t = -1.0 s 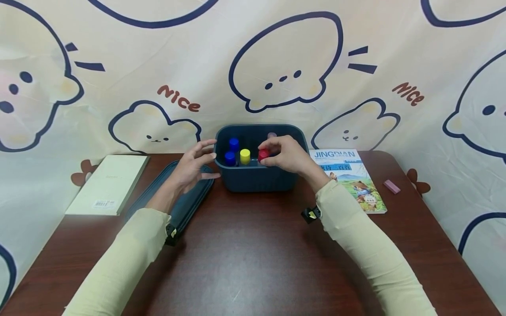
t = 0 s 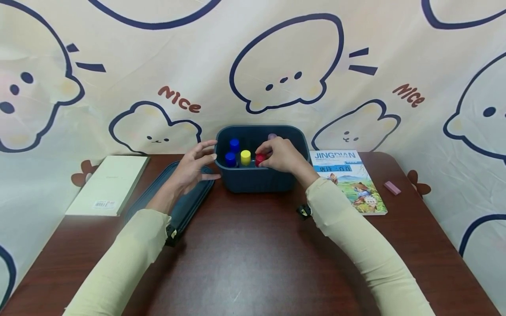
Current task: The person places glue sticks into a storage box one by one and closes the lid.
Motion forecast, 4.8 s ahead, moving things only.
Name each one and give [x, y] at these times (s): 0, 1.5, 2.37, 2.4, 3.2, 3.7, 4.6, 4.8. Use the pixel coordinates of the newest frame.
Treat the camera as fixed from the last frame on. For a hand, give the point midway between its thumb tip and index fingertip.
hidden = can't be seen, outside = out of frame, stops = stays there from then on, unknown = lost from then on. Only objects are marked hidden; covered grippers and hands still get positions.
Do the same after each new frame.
right hand: [252, 159] [258, 151] [276, 142] [277, 142] [295, 140] [299, 142] stops

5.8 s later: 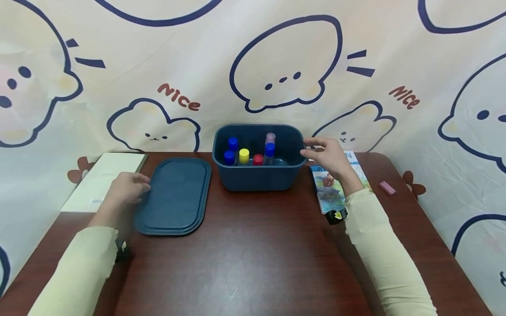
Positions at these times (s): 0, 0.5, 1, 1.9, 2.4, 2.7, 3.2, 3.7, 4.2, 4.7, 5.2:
dark teal storage box lid: [174, 196] [176, 189] [178, 180] [177, 161] [184, 153] [189, 151] [196, 150] [197, 148] [196, 151] [196, 155] [202, 154]
left hand: [143, 184] [140, 179] [141, 171] [138, 154] [146, 147] [151, 144] [153, 143] [155, 142] [152, 134] [148, 121] [152, 123]
right hand: [297, 146] [298, 146] [302, 139] [270, 148] [246, 160] [238, 165] [232, 165] [230, 161] [233, 162] [235, 165] [242, 161]

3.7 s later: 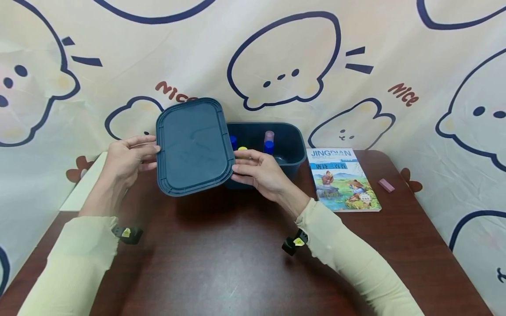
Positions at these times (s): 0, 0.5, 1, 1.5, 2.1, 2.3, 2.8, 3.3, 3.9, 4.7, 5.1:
dark teal storage box lid: [195, 147] [194, 150] [192, 155] [197, 154] [205, 119] [207, 113] [215, 105] [221, 110] [229, 107] [240, 115] [251, 124]
left hand: [153, 141] [150, 133] [146, 120] [149, 122] [146, 102] [147, 99] [149, 90] [161, 95] [171, 100] [178, 105] [194, 113]
right hand: [228, 160] [231, 160] [233, 163] [240, 160] [255, 141] [258, 133] [269, 126] [281, 122] [291, 115] [298, 120] [303, 132]

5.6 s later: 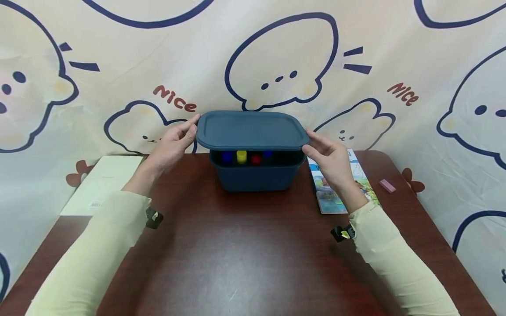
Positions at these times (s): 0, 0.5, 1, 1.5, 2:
dark teal storage box lid: [252, 131] [257, 134] [256, 138] [257, 142] [259, 143]
left hand: [195, 120] [202, 127] [204, 129] unknown
right hand: [300, 137] [302, 140] [300, 145] [297, 150] [297, 151]

